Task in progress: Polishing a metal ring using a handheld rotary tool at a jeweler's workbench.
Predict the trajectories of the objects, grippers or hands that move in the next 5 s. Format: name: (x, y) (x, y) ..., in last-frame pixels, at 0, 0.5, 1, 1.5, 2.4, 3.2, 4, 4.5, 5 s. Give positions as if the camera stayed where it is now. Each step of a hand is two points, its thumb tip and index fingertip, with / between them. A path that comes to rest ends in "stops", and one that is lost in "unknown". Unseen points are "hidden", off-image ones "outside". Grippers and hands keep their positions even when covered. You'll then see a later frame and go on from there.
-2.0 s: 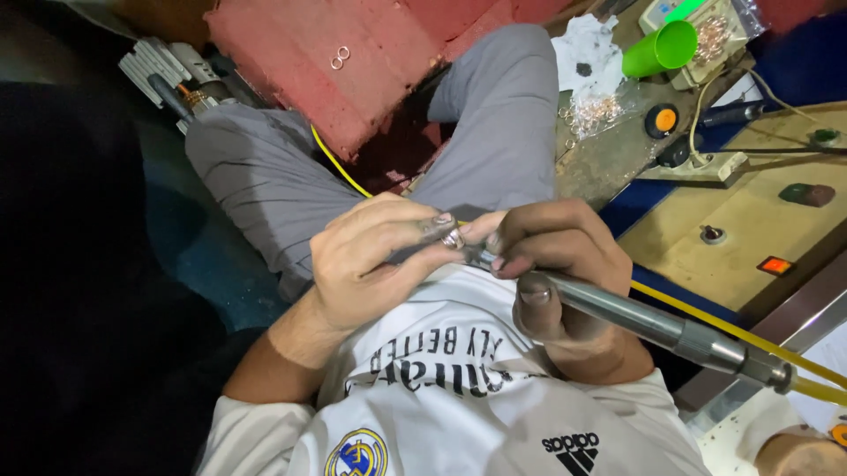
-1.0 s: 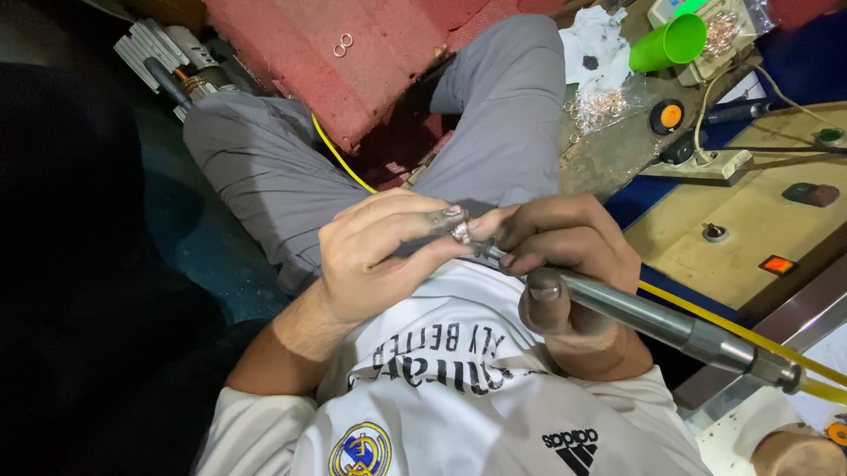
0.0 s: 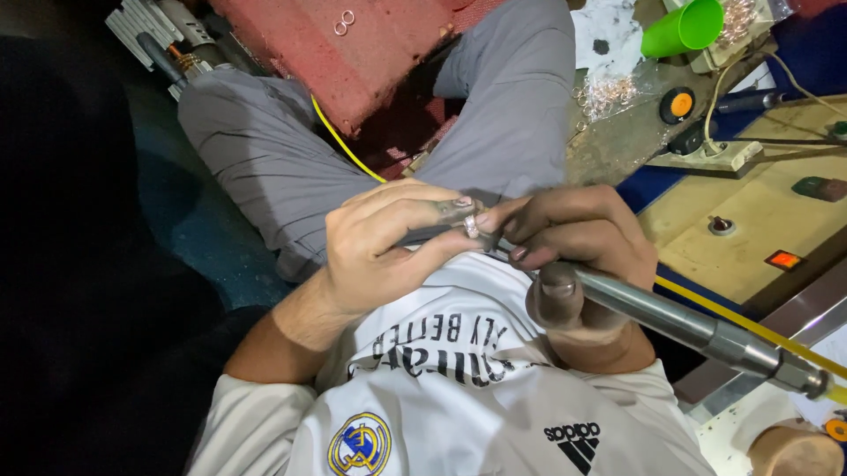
steel handheld rotary tool with yellow hose: (651, 309) (651, 310) (648, 307) (648, 308) (653, 305) (650, 300) (642, 298) (644, 302) (646, 292)
left hand: (482, 242)/(465, 219) (483, 241)/(461, 219) (478, 233)/(455, 225) (475, 231)/(446, 228) (477, 234)/(451, 226) (477, 232)/(449, 225) (480, 231)/(452, 218) stops

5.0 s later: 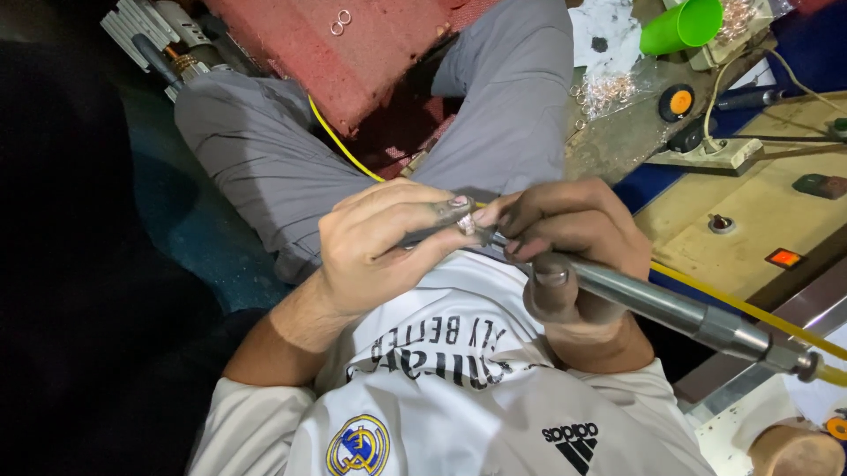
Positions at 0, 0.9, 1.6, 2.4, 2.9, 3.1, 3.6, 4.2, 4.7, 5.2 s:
right hand: (554, 266)/(516, 248) (556, 278)/(518, 261) (552, 276)/(523, 260) (556, 267)/(524, 255) (550, 270)/(523, 257) (549, 274)/(521, 261) (557, 279)/(522, 261) (560, 277)/(527, 258) (546, 279)/(525, 259) (549, 285)/(522, 262)

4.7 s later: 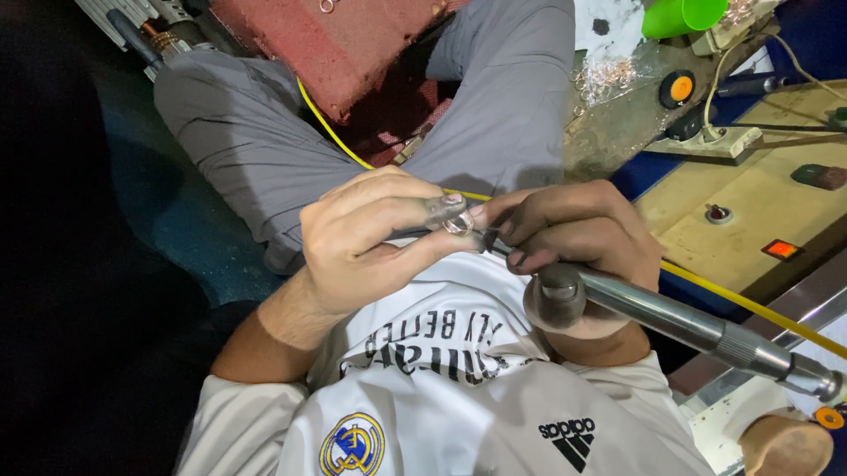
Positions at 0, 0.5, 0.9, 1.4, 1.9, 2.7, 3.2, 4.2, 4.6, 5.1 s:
steel handheld rotary tool with yellow hose: (654, 308) (655, 317) (663, 314) (638, 288) (700, 290) (665, 326) (665, 313) (659, 316) stops
left hand: (479, 242)/(448, 216) (482, 246)/(447, 217) (484, 253)/(453, 216) (476, 246)/(455, 210) (478, 249)/(468, 215) (479, 244)/(459, 214) stops
right hand: (551, 282)/(527, 257) (554, 289)/(524, 262) (577, 281)/(536, 257) (585, 251)/(596, 243) (620, 299)/(572, 265) (572, 302)/(534, 258) (577, 284)/(534, 253) (571, 281)/(530, 255) stops

